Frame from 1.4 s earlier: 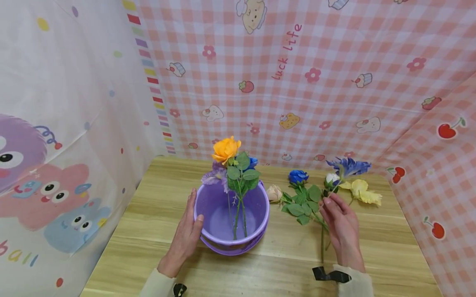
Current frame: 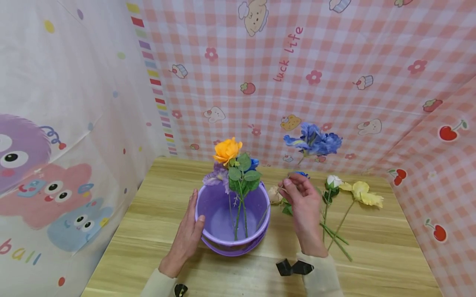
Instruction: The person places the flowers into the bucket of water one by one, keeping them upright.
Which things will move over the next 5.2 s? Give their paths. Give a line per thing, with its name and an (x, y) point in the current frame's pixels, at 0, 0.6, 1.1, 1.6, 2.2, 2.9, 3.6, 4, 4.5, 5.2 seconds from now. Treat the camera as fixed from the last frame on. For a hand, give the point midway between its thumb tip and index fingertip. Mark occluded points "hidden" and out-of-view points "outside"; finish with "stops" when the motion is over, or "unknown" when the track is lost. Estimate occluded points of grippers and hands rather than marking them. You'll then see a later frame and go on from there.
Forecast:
blue iris flower: (309, 148) (263, 153) (234, 161) (212, 168) (208, 175) (210, 183) stops
right hand: (283, 176) (256, 184) (237, 188) (225, 191) (225, 196) (228, 200) (236, 195) (254, 189) (288, 188) (337, 196)

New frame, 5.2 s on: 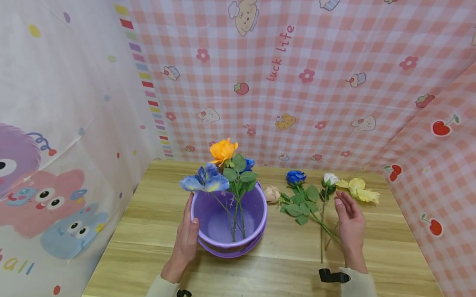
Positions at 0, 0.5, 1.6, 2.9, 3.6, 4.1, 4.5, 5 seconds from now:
yellow iris flower: (356, 191) (356, 191) (356, 191) (356, 194) (352, 180) (349, 166) (340, 154) (320, 140)
right hand: (333, 194) (349, 199) (342, 211) (331, 215) (328, 208) (325, 202) (314, 197) (295, 191)

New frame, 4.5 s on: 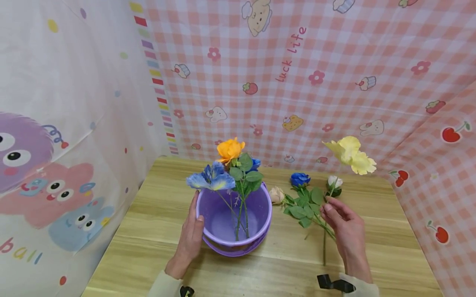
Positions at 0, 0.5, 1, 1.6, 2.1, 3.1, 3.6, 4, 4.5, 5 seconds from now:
yellow iris flower: (348, 157) (328, 142) (309, 132) (290, 140) (275, 146) (269, 170) stops
right hand: (320, 199) (300, 192) (281, 186) (265, 191) (259, 197) (258, 200) (275, 199) (298, 199) (311, 203) (310, 209)

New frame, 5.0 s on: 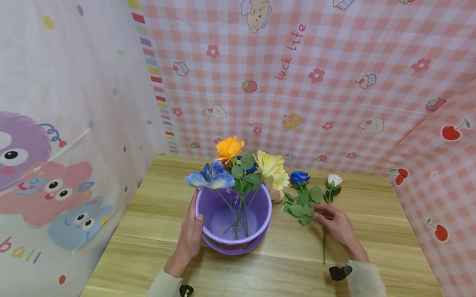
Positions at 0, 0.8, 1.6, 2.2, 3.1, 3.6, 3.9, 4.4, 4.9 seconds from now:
peach rose: (297, 206) (297, 206) (298, 206) (301, 196) (318, 182) (318, 174) (316, 169) (307, 161) (295, 157)
right hand: (309, 208) (309, 215) (309, 216) (312, 212) (317, 201) (315, 198) (312, 195) (302, 188) (291, 184)

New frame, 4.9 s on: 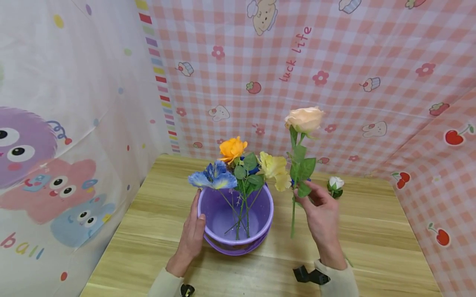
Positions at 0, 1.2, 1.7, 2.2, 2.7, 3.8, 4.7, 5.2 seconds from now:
peach rose: (298, 158) (260, 155) (244, 163) (237, 174) (239, 179) (237, 193) stops
right hand: (293, 185) (262, 182) (249, 185) (244, 195) (244, 199) (250, 202) (281, 202) (306, 203)

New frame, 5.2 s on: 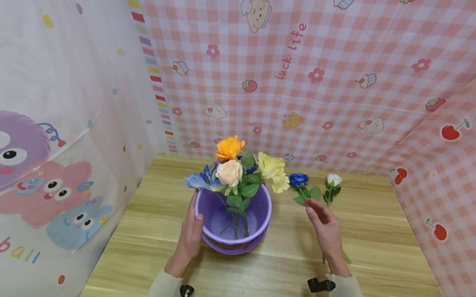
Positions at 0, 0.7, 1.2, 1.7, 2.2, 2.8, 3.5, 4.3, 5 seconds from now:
blue rose: (304, 196) (304, 196) (304, 196) (305, 197) (304, 197) (305, 197) (307, 193) (316, 182) (320, 176)
right hand: (303, 201) (314, 206) (315, 211) (313, 214) (311, 215) (312, 216) (313, 212) (316, 202) (313, 198)

